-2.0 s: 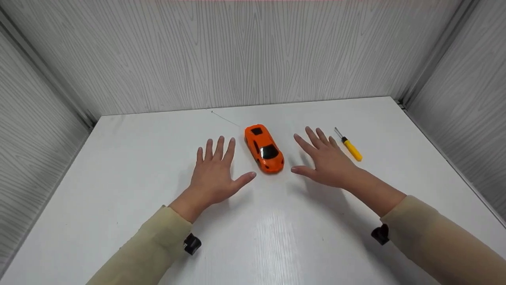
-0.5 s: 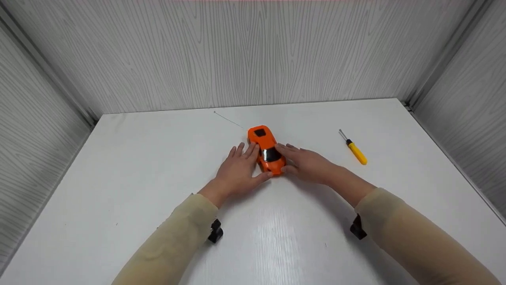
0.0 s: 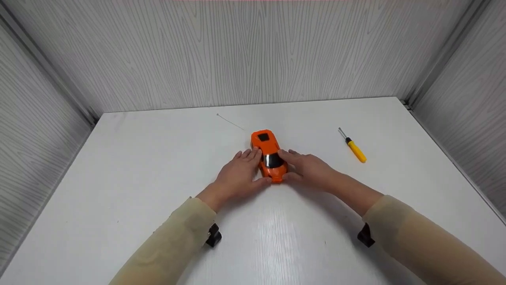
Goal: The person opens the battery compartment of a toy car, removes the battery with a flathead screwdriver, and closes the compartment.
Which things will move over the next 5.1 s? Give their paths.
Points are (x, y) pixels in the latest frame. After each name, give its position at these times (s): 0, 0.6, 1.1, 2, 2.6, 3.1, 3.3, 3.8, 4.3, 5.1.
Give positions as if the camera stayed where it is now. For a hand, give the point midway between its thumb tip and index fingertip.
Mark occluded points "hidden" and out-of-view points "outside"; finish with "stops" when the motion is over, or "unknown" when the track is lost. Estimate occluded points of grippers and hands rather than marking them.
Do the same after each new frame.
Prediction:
orange toy car: (270, 156) (272, 168) (274, 176) (276, 183) stops
left hand: (263, 161) (265, 173) (267, 182) unknown
right hand: (276, 161) (279, 174) (281, 184) (284, 192) (284, 193) (291, 181) (291, 176) (284, 178) stops

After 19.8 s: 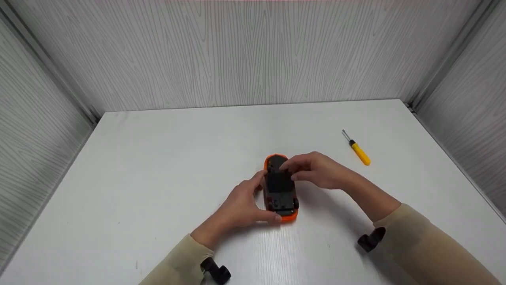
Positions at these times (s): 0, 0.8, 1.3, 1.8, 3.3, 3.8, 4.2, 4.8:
black battery cover: (280, 182) (280, 182) (289, 158) (301, 147) (307, 152) stops
right hand: (283, 171) (284, 167) (294, 153) (308, 147) (312, 151) (312, 152) (313, 151) (344, 130)

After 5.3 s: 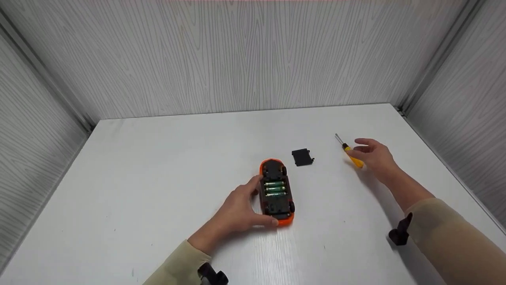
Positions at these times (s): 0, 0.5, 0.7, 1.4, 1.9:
yellow-handled screwdriver: (349, 151) (349, 150) (349, 151) (350, 150) (340, 132)
right hand: (347, 142) (345, 147) (346, 148) (348, 147) (344, 128)

